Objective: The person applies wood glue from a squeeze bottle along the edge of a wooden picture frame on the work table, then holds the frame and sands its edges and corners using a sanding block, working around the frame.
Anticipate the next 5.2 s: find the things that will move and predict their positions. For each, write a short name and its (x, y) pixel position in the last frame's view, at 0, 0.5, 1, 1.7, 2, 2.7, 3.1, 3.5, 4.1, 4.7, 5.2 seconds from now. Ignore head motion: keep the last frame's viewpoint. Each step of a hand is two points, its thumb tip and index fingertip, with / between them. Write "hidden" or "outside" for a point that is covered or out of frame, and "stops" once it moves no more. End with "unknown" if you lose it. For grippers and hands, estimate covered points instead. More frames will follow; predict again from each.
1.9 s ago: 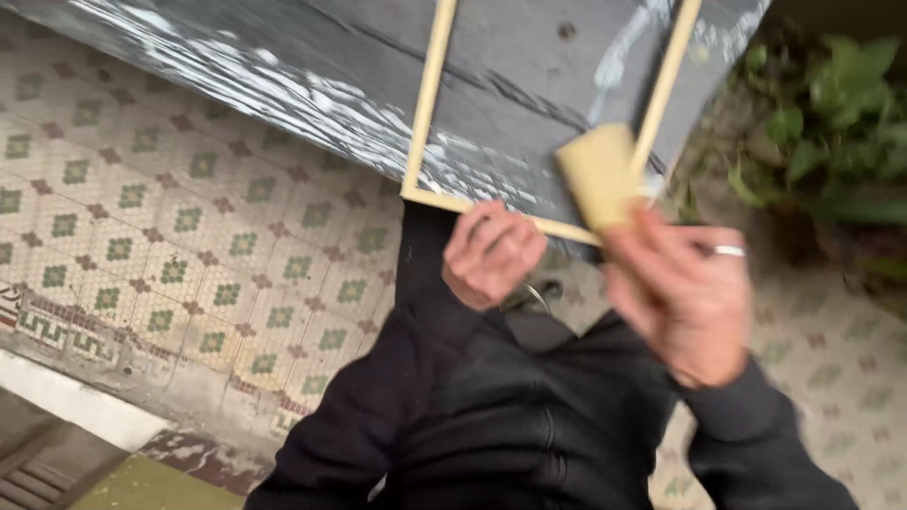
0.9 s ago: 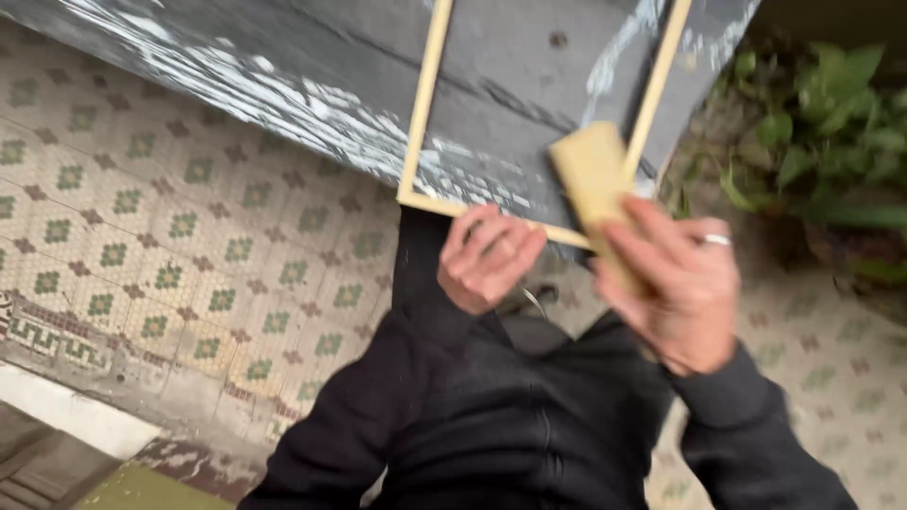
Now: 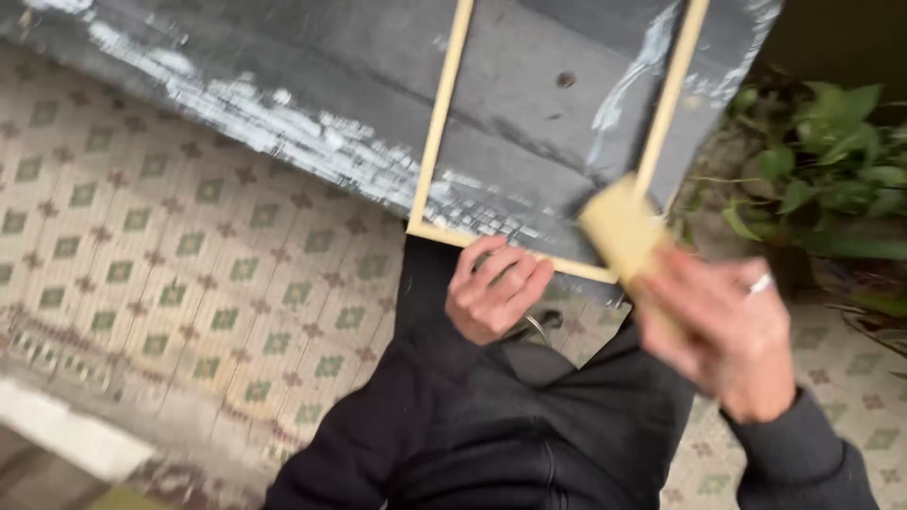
rectangular wooden picture frame: (556, 116) (549, 118) (549, 115) (540, 117) (555, 113) (543, 120) (531, 123) (544, 116) (529, 125) (536, 122) (528, 109)
long tan sanding block: (658, 280) (666, 279) (654, 271) (646, 292) (658, 273) (655, 293) (601, 299) (666, 273) (601, 288) (620, 311) (611, 301)
right hand: (634, 306)/(635, 266) (638, 308)/(636, 266) (623, 301)/(628, 255) (627, 313)/(635, 276) (620, 305)/(627, 260) (625, 315)/(628, 276) (617, 341)/(614, 298) (632, 316)/(629, 268) (609, 332)/(606, 292) (629, 334)/(620, 292) (625, 328)/(617, 287)

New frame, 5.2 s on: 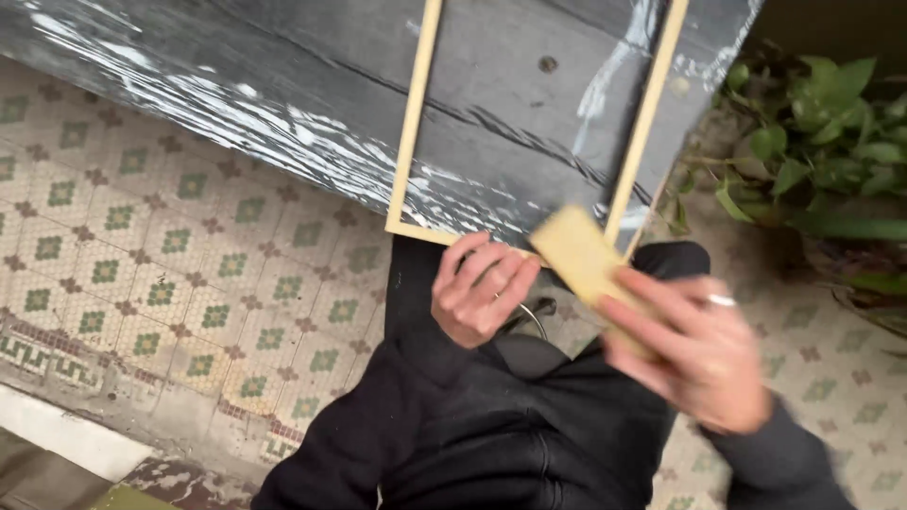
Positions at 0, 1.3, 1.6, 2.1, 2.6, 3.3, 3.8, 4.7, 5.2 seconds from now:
rectangular wooden picture frame: (533, 106) (536, 126) (540, 126) (540, 127) (538, 116) (540, 117) (559, 104) (508, 134) (503, 156)
long tan sanding block: (618, 305) (641, 309) (658, 294) (653, 310) (691, 336) (754, 374) (759, 385) (721, 341) (604, 292)
left hand: (519, 269)/(534, 255) (522, 280)/(532, 267) (521, 282)/(532, 270) (519, 284)/(529, 269) (552, 307)/(530, 271) (589, 263)/(576, 255) (652, 295)/(672, 287) (440, 237)/(460, 208) (518, 277)/(540, 258)
right hand: (633, 332)/(625, 291) (636, 338)/(633, 295) (628, 327)/(627, 283) (626, 342)/(625, 297) (669, 374)/(689, 340) (740, 391)/(777, 347) (751, 397)/(790, 349) (750, 363)/(750, 310) (609, 327)/(609, 282)

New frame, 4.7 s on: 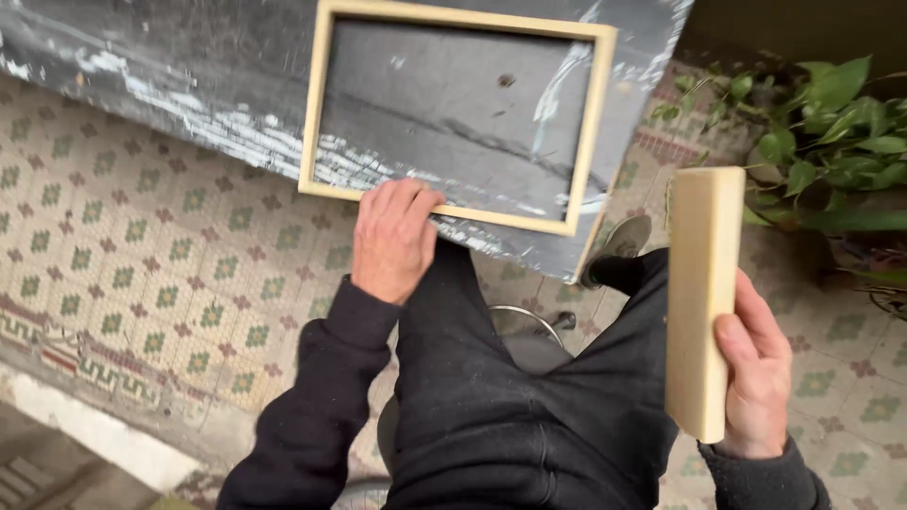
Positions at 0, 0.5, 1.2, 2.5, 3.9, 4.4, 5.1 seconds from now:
rectangular wooden picture frame: (456, 118) (450, 135) (436, 139) (439, 143) (450, 132) (444, 133) (437, 134)
long tan sanding block: (703, 302) (572, 257) (609, 242) (578, 265) (626, 258) (617, 266) (574, 289)
left hand: (426, 224)/(439, 196) (500, 256)/(515, 234) (495, 250)/(507, 235) (500, 264)/(509, 243) (499, 256)/(508, 241) stops
right hand: (730, 319)/(730, 269) (583, 291)/(572, 246) (606, 290)/(593, 249) (597, 296)/(585, 249) (609, 309)/(591, 262) (592, 302)/(584, 259) (584, 312)/(569, 267)

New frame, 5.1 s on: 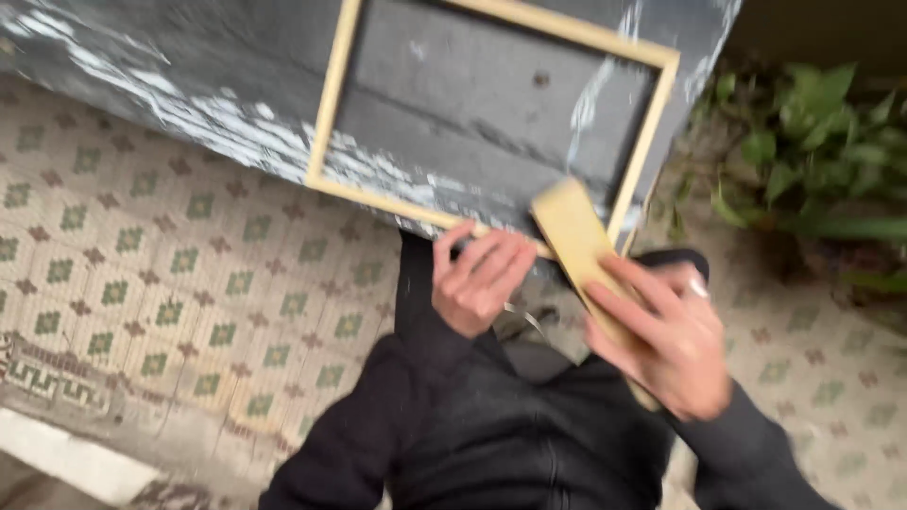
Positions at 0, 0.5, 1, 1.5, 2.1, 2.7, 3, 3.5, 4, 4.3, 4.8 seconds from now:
long tan sanding block: (601, 290) (597, 283) (604, 272) (604, 252) (597, 285) (639, 288) (647, 270) (631, 291) (599, 297) (612, 295) (597, 293)
right hand: (608, 314)/(600, 268) (616, 319)/(604, 268) (618, 299)/(613, 256) (610, 290)/(614, 248) (607, 311)/(599, 270) (618, 323)/(609, 280) (628, 319)/(618, 275) (611, 322)/(606, 280) (588, 322)/(586, 279) (591, 318)/(594, 282) (600, 319)/(591, 279)

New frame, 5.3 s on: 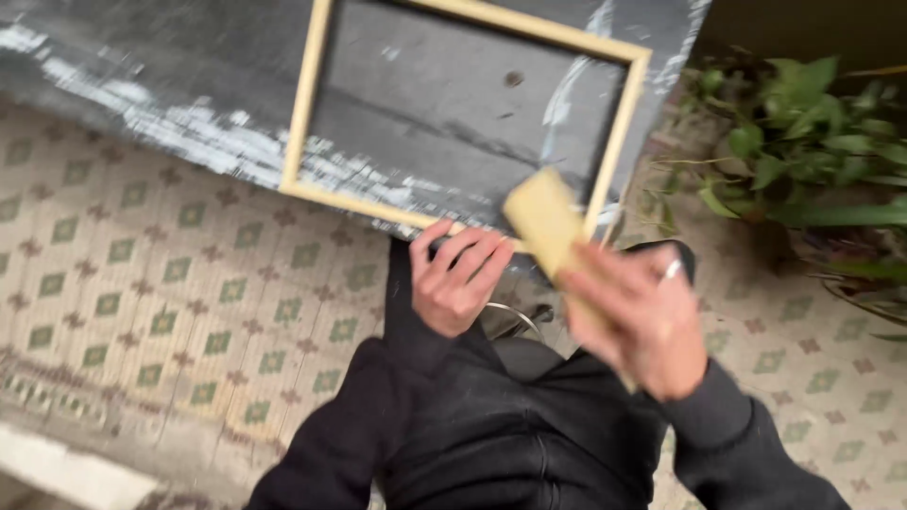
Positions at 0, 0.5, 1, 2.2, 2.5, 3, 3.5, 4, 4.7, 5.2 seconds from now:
rectangular wooden picture frame: (462, 122) (466, 130) (464, 125) (468, 107) (463, 116) (507, 110) (493, 102) (500, 99) (493, 96) (498, 102)
long tan sanding block: (578, 275) (589, 267) (597, 248) (683, 310) (795, 320) (671, 287) (617, 241) (618, 247) (592, 263) (595, 257)
left hand: (495, 257)/(505, 243) (494, 270)/(508, 250) (497, 256)/(506, 239) (526, 283)/(502, 234) (602, 189)/(580, 134) (493, 269)/(513, 222) (494, 252)/(505, 235) stops
right hand: (604, 310)/(595, 263) (601, 303)/(604, 259) (598, 286)/(599, 246) (656, 347)/(677, 309) (799, 352)/(811, 310) (661, 315)/(690, 258) (612, 272)/(603, 230) (612, 283)/(599, 243) (600, 298)/(581, 256) (600, 288)/(585, 251)

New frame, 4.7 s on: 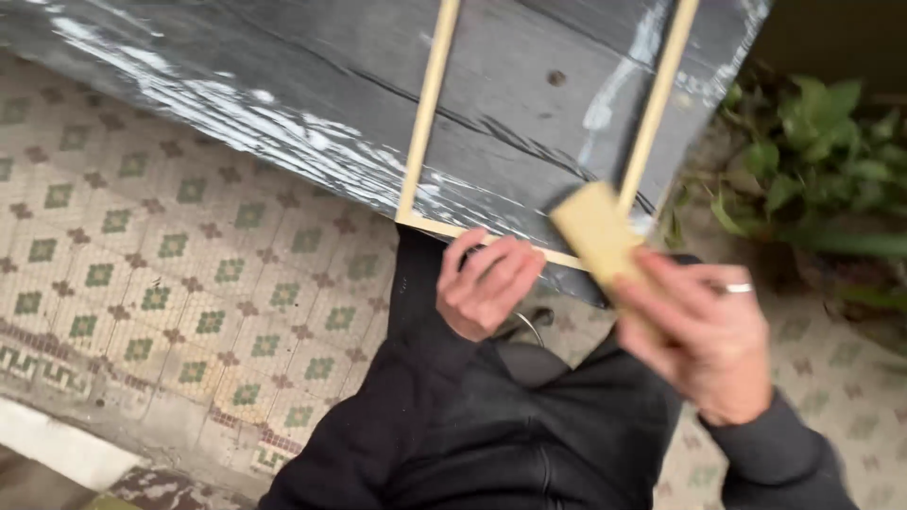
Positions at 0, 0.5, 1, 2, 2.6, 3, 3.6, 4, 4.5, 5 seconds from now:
long tan sanding block: (629, 288) (633, 282) (632, 278) (626, 287) (642, 261) (622, 300) (648, 269) (607, 299) (613, 298) (606, 289)
left hand: (528, 260)/(539, 253) (530, 266)/(543, 257) (529, 265)/(540, 251) (527, 264)/(537, 254) (527, 279)/(544, 261) (529, 270)/(541, 256) (529, 273)/(542, 259) (526, 275)/(540, 256) (525, 280)/(543, 261) (521, 272)/(536, 256)
right hand: (632, 324)/(621, 280) (634, 314)/(625, 275) (635, 319)/(625, 275) (627, 319)/(621, 279) (625, 294)/(632, 246) (623, 332)/(615, 292) (628, 289)/(639, 254) (597, 331)/(601, 294) stops

